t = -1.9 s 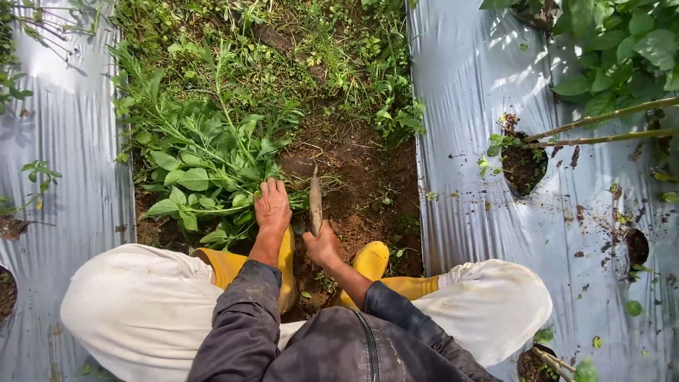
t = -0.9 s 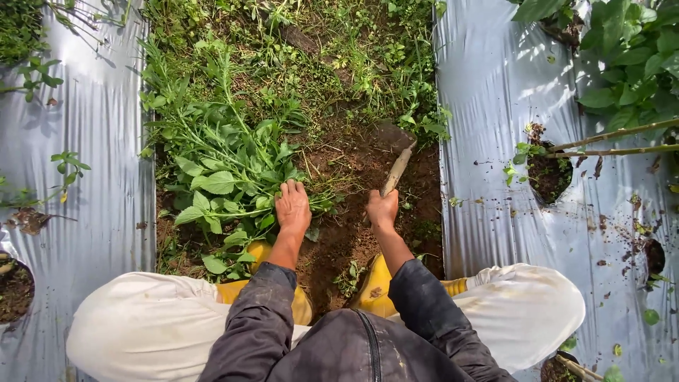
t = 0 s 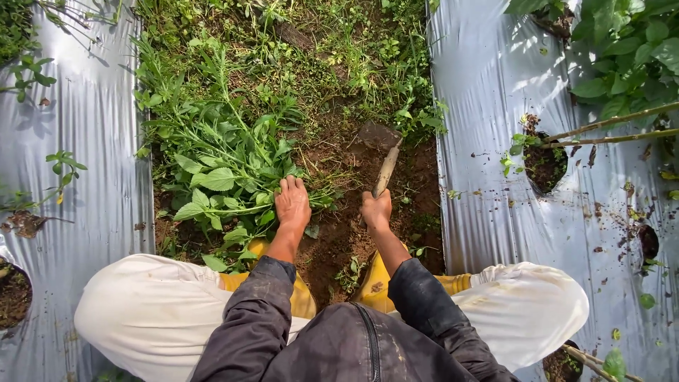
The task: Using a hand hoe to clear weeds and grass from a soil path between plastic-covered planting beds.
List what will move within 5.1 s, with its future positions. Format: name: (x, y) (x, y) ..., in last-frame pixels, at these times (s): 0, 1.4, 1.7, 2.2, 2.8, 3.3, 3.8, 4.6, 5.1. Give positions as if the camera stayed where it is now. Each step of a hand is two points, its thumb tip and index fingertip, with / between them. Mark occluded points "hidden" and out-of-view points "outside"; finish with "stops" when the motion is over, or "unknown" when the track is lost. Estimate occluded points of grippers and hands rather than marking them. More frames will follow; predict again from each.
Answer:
hand hoe with wooden handle: (388, 162) (398, 151) (389, 148) (380, 150) (316, 199) (377, 150) (371, 143) (366, 140) (371, 143)
bunch of leafy green weeds: (231, 170) (233, 170) (231, 170) (231, 170) (217, 175) (219, 184) stops
left hand: (298, 199)/(299, 186) (300, 202)/(300, 188) (300, 202)/(300, 187) (299, 200)/(299, 186) (284, 207)/(281, 192) (286, 208)/(282, 195) stops
right hand: (369, 193)/(372, 194) (374, 178)/(380, 179) (368, 179)/(372, 180) (363, 180)/(364, 179) (319, 239)/(325, 226) (358, 183)/(362, 183) (358, 176)/(366, 176) (353, 175)/(356, 175) (353, 176)/(360, 176)

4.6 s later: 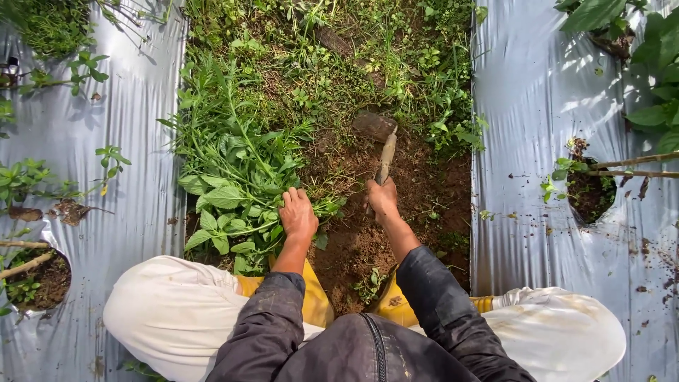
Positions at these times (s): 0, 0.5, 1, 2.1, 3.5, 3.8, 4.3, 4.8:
hand hoe with wooden handle: (387, 150) (392, 154) (374, 156) (357, 172) (346, 172) (352, 171) (350, 184) (353, 176)
bunch of leafy green weeds: (239, 180) (241, 181) (241, 181) (239, 183) (223, 209) (225, 209) (226, 211) (231, 211)
left hand: (305, 210)/(301, 196) (305, 210)/(302, 197) (306, 209)/(302, 196) (304, 209)/(301, 196) (294, 217)/(288, 209) (298, 218)/(290, 208) (298, 221)/(289, 209) (314, 232)/(299, 216)
right hand: (371, 184)/(374, 184) (371, 185)/(378, 185) (361, 192)/(365, 191) (348, 208)/(350, 208) (341, 207)/(343, 204) (346, 206)/(347, 204) (344, 220)/(348, 217) (346, 210)/(349, 211)

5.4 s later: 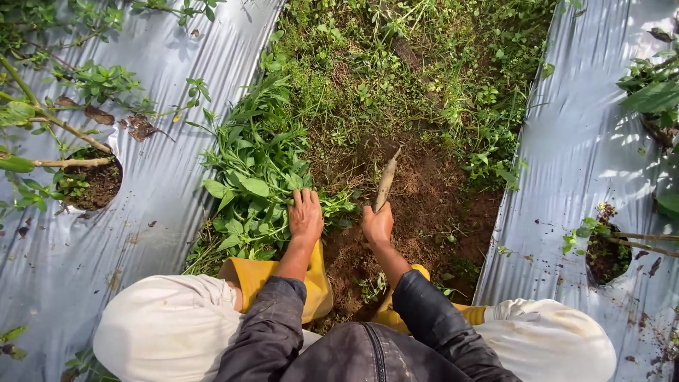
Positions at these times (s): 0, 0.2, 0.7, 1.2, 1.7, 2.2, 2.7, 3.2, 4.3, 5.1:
hand hoe with wooden handle: (387, 176) (406, 147) (379, 140) (394, 130) (366, 130) (363, 178) (392, 140) (371, 142) (404, 153) (352, 195)
right hand: (368, 207)/(373, 209) (379, 172)/(383, 173) (363, 172)/(370, 171) (378, 161)/(381, 162) (361, 168)/(362, 167) (358, 220)/(364, 216) (375, 176)/(382, 174) (361, 177)/(367, 174) (384, 189)/(390, 187) (340, 236)/(356, 220)

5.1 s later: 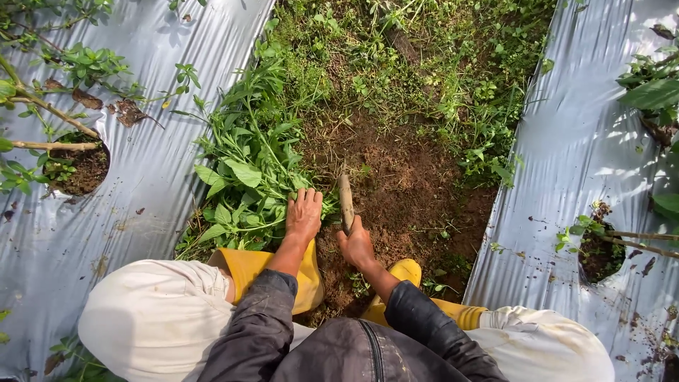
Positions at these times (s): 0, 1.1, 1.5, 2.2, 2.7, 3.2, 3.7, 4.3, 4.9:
hand hoe with wooden handle: (345, 193) (367, 162) (368, 156) (306, 195) (329, 183) (343, 158) (330, 163) (331, 168) (329, 169)
bunch of leafy green weeds: (251, 168) (247, 173) (248, 172) (216, 191) (210, 203) (212, 206) (213, 207) (216, 213) (216, 211)
left hand: (308, 209)/(317, 203) (307, 210)/(303, 186) (307, 209)/(304, 183) (288, 207)/(281, 192) (282, 215)/(277, 202) (283, 218)/(280, 205) (283, 217)/(282, 205) stops
right hand: (333, 234)/(349, 218) (355, 197)/(362, 194) (356, 189)/(361, 189) (308, 235)/(312, 229) (319, 223)/(324, 221) (333, 194)/(339, 193) (324, 200)/(330, 197) stops

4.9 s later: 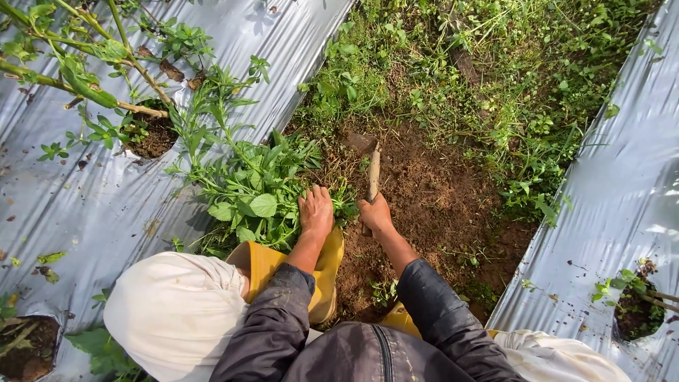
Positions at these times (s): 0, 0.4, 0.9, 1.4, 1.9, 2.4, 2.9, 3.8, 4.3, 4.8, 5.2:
hand hoe with wooden handle: (373, 168) (360, 199) (371, 184) (386, 162) (358, 178) (373, 158) (398, 156) (386, 144) (375, 146) (362, 156) (365, 162)
left hand: (321, 201)/(324, 195) (325, 205)/(326, 189) (323, 201)/(319, 181) stops
right hand: (361, 200)/(365, 199) (347, 240)/(357, 234) (355, 225)/(364, 221) (364, 195)/(370, 195) (353, 217)/(355, 215) (360, 193)/(366, 192) (369, 183)/(377, 183) (363, 174)/(370, 174) (362, 178)/(363, 178) (356, 194)/(359, 193) (356, 194)/(361, 194)

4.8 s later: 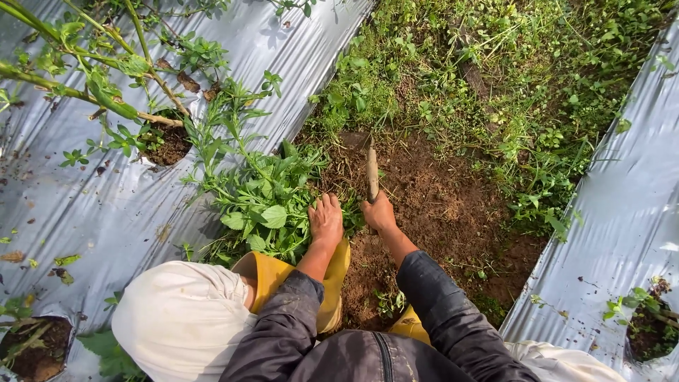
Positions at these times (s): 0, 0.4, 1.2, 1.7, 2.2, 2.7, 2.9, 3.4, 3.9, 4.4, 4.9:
hand hoe with wooden handle: (372, 166) (375, 171) (369, 207) (365, 164) (367, 154) (370, 154) (397, 132) (371, 153) (363, 150) (379, 139) (346, 144)
right hand: (366, 202)/(369, 201) (366, 203)/(371, 202) (361, 249)/(370, 241) (359, 199)/(360, 198) (358, 192)/(361, 192) (364, 192)/(365, 192) (376, 165)/(380, 165) (373, 192)/(374, 191) (353, 186)/(356, 187) (355, 169)/(355, 169) (334, 178)/(336, 179)

